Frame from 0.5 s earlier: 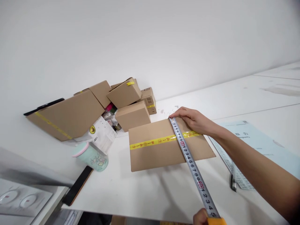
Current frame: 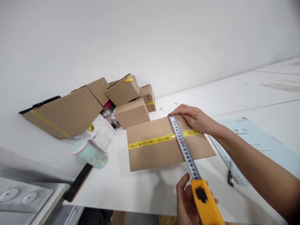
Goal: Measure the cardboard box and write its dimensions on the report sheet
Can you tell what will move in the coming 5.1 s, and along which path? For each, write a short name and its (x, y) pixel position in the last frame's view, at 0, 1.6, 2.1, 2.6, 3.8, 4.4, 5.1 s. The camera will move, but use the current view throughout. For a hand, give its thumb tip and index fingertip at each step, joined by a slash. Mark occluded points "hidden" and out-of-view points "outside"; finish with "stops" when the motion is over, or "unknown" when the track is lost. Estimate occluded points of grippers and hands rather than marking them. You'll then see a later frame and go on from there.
cardboard box with yellow tape stripe: (168, 142) (164, 152) (151, 146) stops
yellow tape measure: hidden hidden hidden outside (172, 183) stops
black and clear pen: (231, 173) (231, 173) (231, 173) (231, 173) outside outside outside
right hand: (181, 115)/(169, 117) (188, 126)/(173, 121) (242, 151)/(217, 141) (238, 192)/(225, 183) (268, 163)/(255, 161) (258, 166)/(274, 180) (258, 168)/(269, 179)

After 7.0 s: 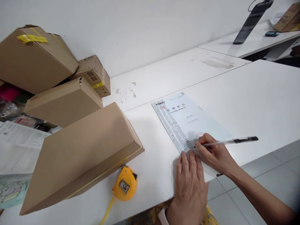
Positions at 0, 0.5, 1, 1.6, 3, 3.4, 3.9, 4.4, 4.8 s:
yellow tape measure: (125, 184) (125, 184) (125, 184) (125, 184) (125, 184) (125, 184) (125, 184) (130, 182) (135, 214)
black and clear pen: (225, 142) (225, 142) (225, 142) (224, 141) (225, 141) (224, 141) (234, 144) (190, 154) (190, 154)
left hand: (207, 178)/(197, 156) (206, 178)/(197, 155) (206, 178)/(197, 155) (207, 179)/(197, 156) (206, 178)/(197, 156) (207, 179)/(197, 156) (206, 179)/(197, 156) (139, 189)/(129, 181) outside/(129, 188)
right hand: (195, 142)/(202, 149) (195, 142)/(202, 148) (195, 141)/(202, 149) (195, 141)/(203, 149) (196, 141)/(203, 147) (197, 141)/(204, 147) (198, 138)/(200, 142) (197, 137)/(191, 126) (186, 172)/(178, 172)

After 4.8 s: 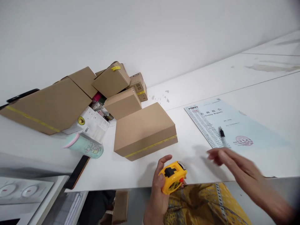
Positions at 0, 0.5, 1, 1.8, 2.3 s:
yellow tape measure: (172, 178) (182, 208) (94, 151) (107, 138) (102, 143)
left hand: (165, 172)/(169, 157) outside/(179, 184) (87, 146)/(98, 142) (104, 129)/(109, 129) (96, 138)/(106, 133)
right hand: (220, 150)/(212, 155) (186, 194)/(199, 204) (177, 102)/(185, 110) (158, 113)/(161, 120) unknown

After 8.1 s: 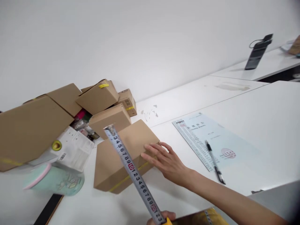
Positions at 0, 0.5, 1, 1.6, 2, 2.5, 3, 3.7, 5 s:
black and clear pen: (215, 162) (215, 162) (215, 162) (274, 165) (249, 157) (258, 161) (256, 161) (254, 160) (255, 158)
right hand: (162, 158)/(143, 154) (265, 163)/(252, 157) (212, 163)/(213, 168) (242, 149)/(239, 148) (227, 148)/(217, 150) (219, 155)/(228, 163) (220, 157)/(231, 165) (220, 157)/(232, 166) (219, 154)/(231, 164)

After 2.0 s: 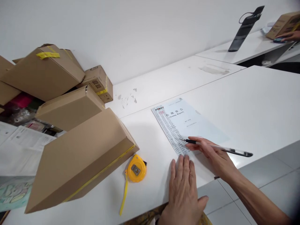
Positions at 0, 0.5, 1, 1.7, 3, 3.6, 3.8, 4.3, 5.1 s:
black and clear pen: (218, 148) (224, 150) (223, 150) (221, 149) (223, 147) (222, 147) (224, 146) stops
left hand: (205, 199)/(194, 163) (198, 181)/(193, 161) (195, 181)/(193, 161) (193, 179)/(193, 160) (193, 180)/(193, 161) (193, 180)/(193, 161) stops
right hand: (200, 139)/(190, 140) (191, 146)/(198, 153) (192, 147)/(200, 155) (192, 148)/(201, 156) (191, 145)/(201, 154) (192, 145)/(202, 154) (193, 144)/(203, 154) stops

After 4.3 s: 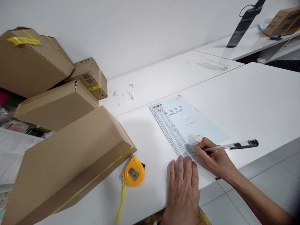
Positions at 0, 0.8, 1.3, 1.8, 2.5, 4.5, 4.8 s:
yellow tape measure: (134, 173) (134, 173) (134, 173) (134, 173) (136, 172) outside outside
black and clear pen: (225, 147) (226, 145) (226, 145) (226, 145) (187, 151) hidden hidden
left hand: (195, 182)/(194, 162) (195, 182)/(194, 162) (194, 182)/(194, 162) (194, 181)/(193, 162) (140, 178)/(127, 166) outside unknown
right hand: (193, 146)/(204, 154) (196, 145)/(205, 154) (195, 145)/(205, 153) (195, 144)/(205, 152) (201, 142)/(195, 129) (97, 122)/(114, 128) (83, 102)/(105, 114)

